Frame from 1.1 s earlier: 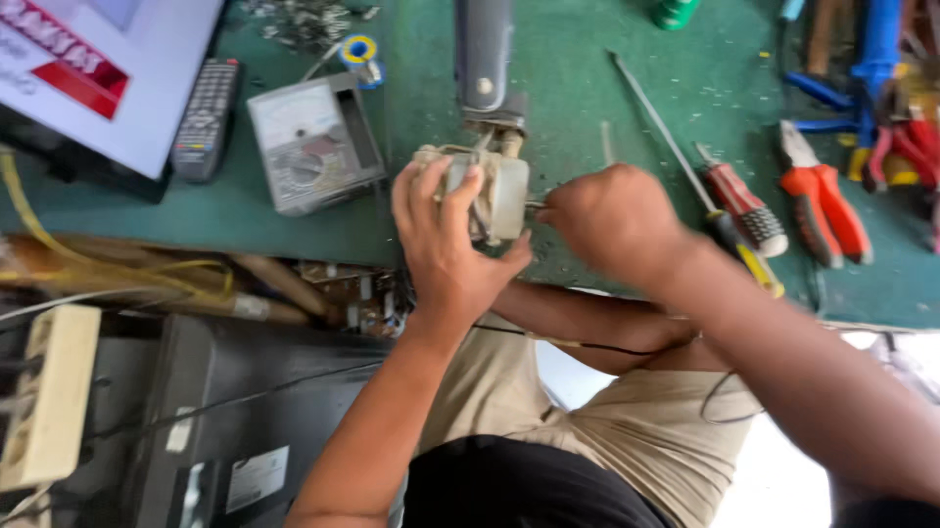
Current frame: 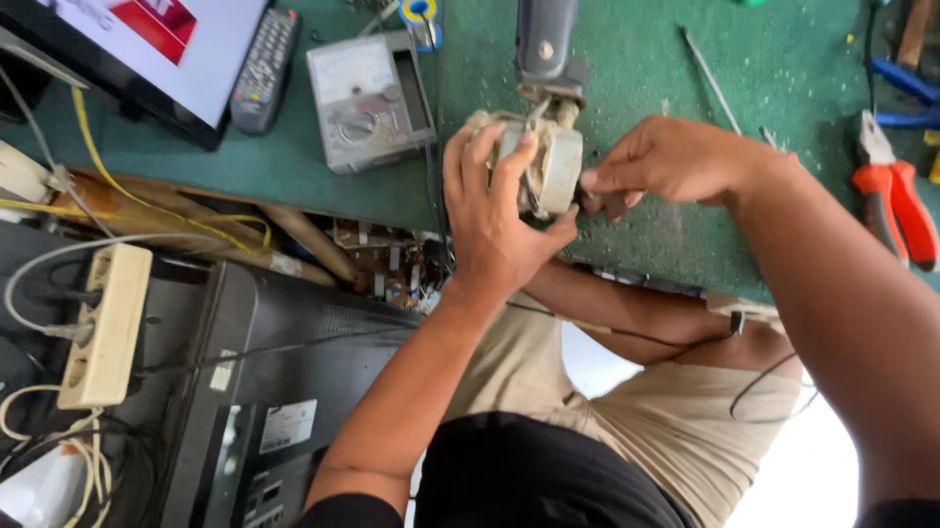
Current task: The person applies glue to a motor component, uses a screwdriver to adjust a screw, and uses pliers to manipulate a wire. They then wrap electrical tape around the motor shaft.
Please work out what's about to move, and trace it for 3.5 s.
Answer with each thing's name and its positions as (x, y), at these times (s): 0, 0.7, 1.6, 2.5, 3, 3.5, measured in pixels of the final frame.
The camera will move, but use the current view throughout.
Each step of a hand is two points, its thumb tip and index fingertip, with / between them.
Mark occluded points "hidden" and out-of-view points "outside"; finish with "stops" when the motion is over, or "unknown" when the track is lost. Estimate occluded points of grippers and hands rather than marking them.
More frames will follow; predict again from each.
small dark piece of sandpaper: (604, 201) (586, 180) (600, 191) (612, 188) (726, 165) (711, 150)
left hand: (568, 198)/(530, 138) (565, 202)/(531, 140) (570, 200)/(535, 142) (568, 215)/(523, 146) outside outside
right hand: (579, 180)/(584, 205) (600, 184)/(601, 191) (605, 194)/(604, 184) (617, 198)/(617, 174) (716, 175)/(736, 145) (713, 176)/(719, 151)

